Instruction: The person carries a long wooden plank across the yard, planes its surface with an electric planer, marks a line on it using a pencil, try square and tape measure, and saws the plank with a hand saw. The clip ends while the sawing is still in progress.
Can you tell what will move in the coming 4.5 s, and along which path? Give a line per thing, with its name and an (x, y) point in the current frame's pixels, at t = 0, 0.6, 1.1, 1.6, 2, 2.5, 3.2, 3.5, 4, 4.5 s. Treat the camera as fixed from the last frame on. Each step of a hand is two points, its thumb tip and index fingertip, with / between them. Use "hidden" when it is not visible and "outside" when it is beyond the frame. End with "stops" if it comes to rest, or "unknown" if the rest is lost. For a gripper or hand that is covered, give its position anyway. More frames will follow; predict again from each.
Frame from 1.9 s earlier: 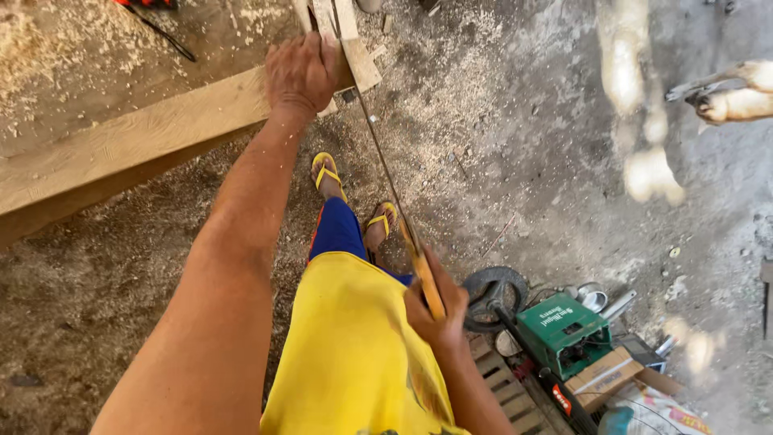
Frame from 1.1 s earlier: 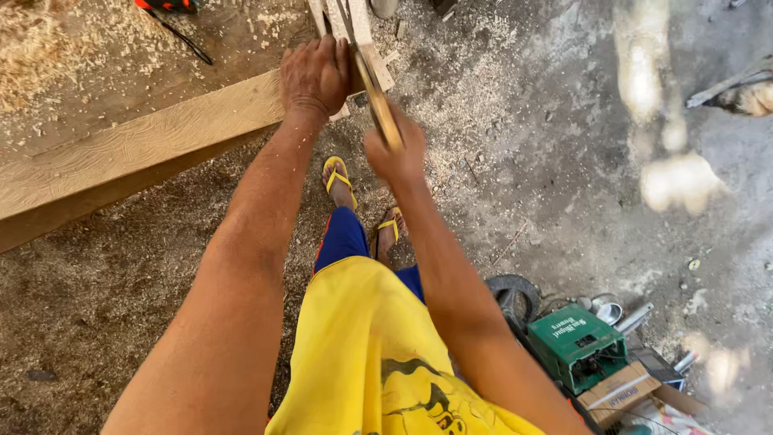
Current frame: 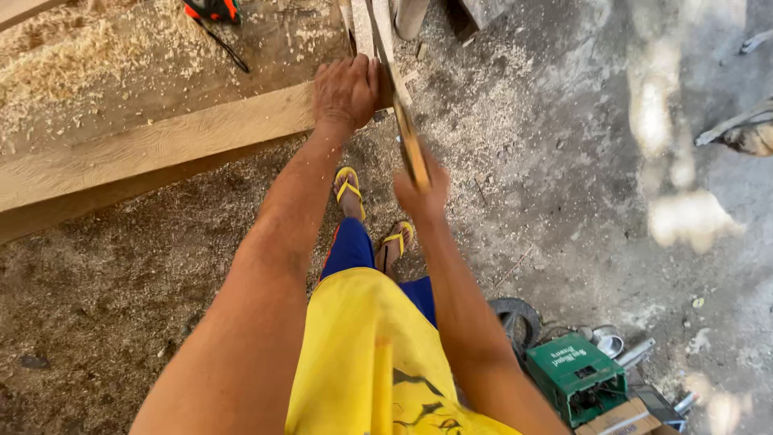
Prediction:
hand saw with wooden handle: (402, 115) (393, 88) (402, 135) (416, 182) (425, 226) (417, 175) (429, 235) (392, 73) (393, 85) (413, 162)
right hand: (403, 168)/(417, 136) (393, 141)/(407, 112) (405, 182)/(419, 148) (417, 235)/(433, 201) (431, 280)/(444, 246) (419, 226)/(433, 191) (437, 288)/(449, 255) (388, 114)/(402, 89) (389, 133)/(402, 103) (417, 201)/(428, 166)

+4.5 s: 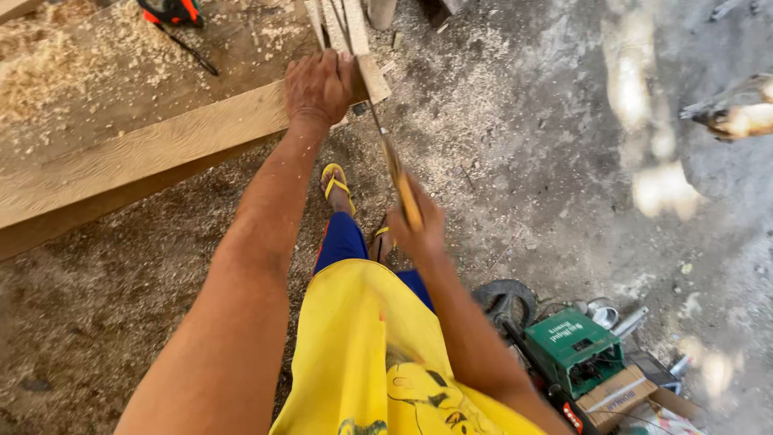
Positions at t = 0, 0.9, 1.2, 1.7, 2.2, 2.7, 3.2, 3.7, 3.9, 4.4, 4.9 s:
hand saw with wooden handle: (390, 155) (391, 155) (384, 131) (406, 205) (411, 218) (402, 186) (377, 115) (358, 67) (401, 184) (373, 108) (362, 79)
left hand: (347, 48)/(337, 66) (350, 46)/(341, 61) (347, 47)/(337, 63) (347, 50)/(339, 66) (350, 48)/(340, 64) (350, 46)/(339, 63) (353, 49)/(341, 59) (349, 42)/(339, 61) (350, 47)/(339, 63) (349, 44)/(339, 62) (348, 36)/(337, 49)
right hand: (397, 194)/(406, 157) (400, 209)/(409, 174) (381, 171)/(399, 135) (419, 252)/(427, 214) (430, 284)/(437, 244) (414, 235)/(421, 200) (380, 148)/(400, 120) (364, 117)/(374, 93) (412, 234)/(423, 200) (380, 157)/(389, 127) (368, 129)/(378, 108)

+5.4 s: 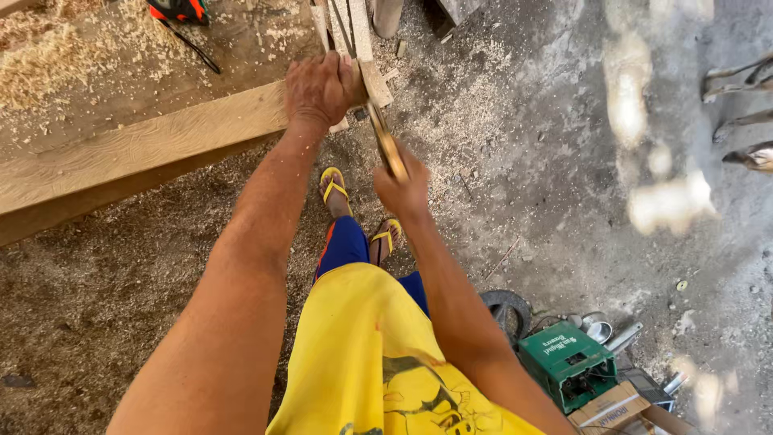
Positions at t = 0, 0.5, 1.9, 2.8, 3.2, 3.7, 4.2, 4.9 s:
hand saw with wooden handle: (376, 118) (400, 233) outside outside stops
tape measure: (176, 10) (176, 10) (176, 10) (176, 10) (176, 10) (200, 15) (290, 69) (289, 81)
yellow pencil: hidden hidden outside outside outside (282, 27) (323, 52) (387, 66)
left hand: (348, 50)/(339, 69) (349, 53)/(338, 71) (160, 29)/outside (217, 88)/(133, 14) (204, 79)/(118, 4) (217, 35)/outside (303, 81)/(272, 24) (324, 97)/(295, 78)
right hand: (384, 174)/(390, 148) (414, 282)/(421, 253) outside outside outside (264, 16)/(264, 24) (282, 43)/(299, 49) (351, 48)/(361, 48)

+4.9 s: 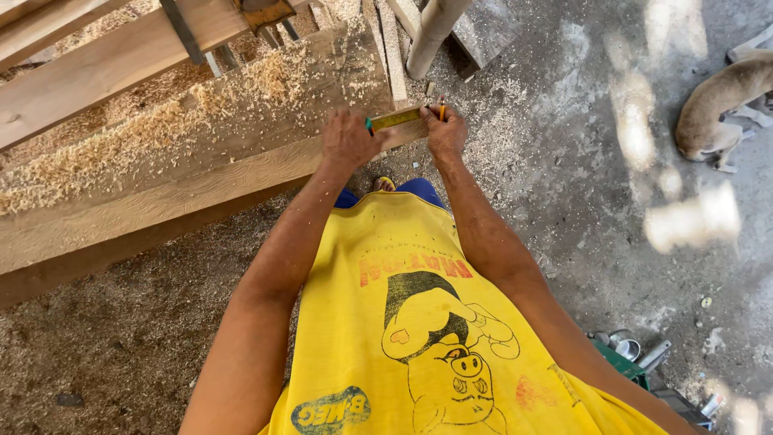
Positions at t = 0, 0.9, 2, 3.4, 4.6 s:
tape measure: (367, 124) (253, 155) (211, 168) (203, 169) (120, 42)
yellow pencil: (442, 111) (347, 139) (241, 184) hidden hidden
metal try square: (182, 30) hidden hidden hidden outside
left hand: (390, 135)/(364, 122) (279, 158)/(253, 152) (215, 169)/(205, 166) (244, 168)/(223, 170) (172, 38)/(128, 13)
right hand: (415, 98)/(422, 98) (351, 110)/(346, 126) (223, 177)/(231, 178) (229, 159)/(242, 176) (146, 26)/(171, 3)

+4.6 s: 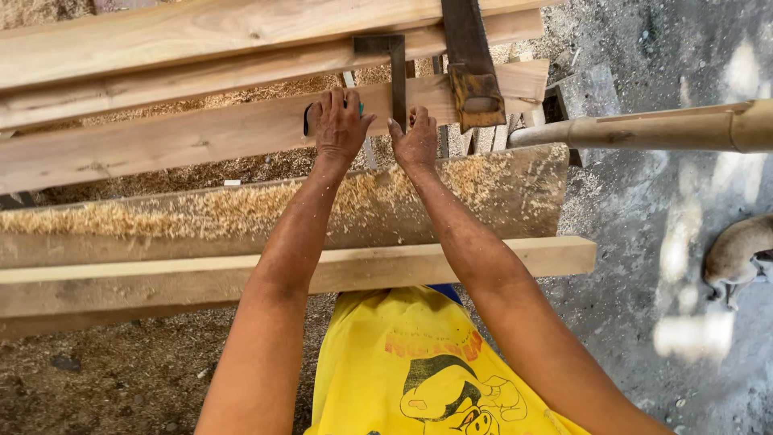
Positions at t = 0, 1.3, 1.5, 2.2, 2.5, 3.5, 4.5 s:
yellow pencil: hidden hidden (428, 304) (419, 287) (414, 286) (415, 282) hidden
metal try square: (397, 70) (399, 269) (398, 273) stops
left hand: (383, 115)/(355, 83) (397, 242)/(397, 230) (401, 245)/(390, 232) stops
right hand: (379, 110)/(410, 95) (412, 289)/(414, 282) (437, 285)/(428, 285) (414, 288)/(417, 270) (409, 288)/(411, 269) (410, 279)/(409, 261) (413, 293)/(422, 295)

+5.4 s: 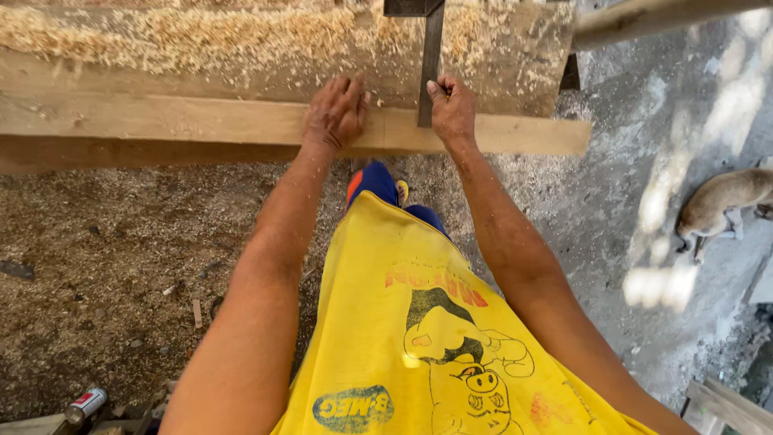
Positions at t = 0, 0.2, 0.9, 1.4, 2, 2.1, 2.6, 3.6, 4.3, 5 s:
yellow pencil: hidden hidden (431, 128) hidden hidden hidden (407, 164) (390, 160) (442, 146) outside
metal try square: (431, 51) (409, 27) (378, 118) (370, 104) (377, 102) (376, 104) (377, 107) (377, 105) (419, 98) outside
left hand: (371, 87)/(364, 64) (370, 91)/(362, 65) (356, 108)/(360, 94) (365, 152)/(354, 130) (364, 170)/(392, 95) (363, 172)/(391, 96) (356, 169)/(390, 95) (359, 172)/(391, 92) (414, 160)/(429, 83) (405, 1)/outside
right hand: (424, 68)/(430, 80) (402, 49)/(412, 59) (407, 127)/(398, 137) (366, 145)/(368, 154) (384, 158)/(378, 156) (397, 157)/(384, 155) (418, 133)/(406, 142) (384, 158)/(382, 144) (418, 135)/(419, 137) outside

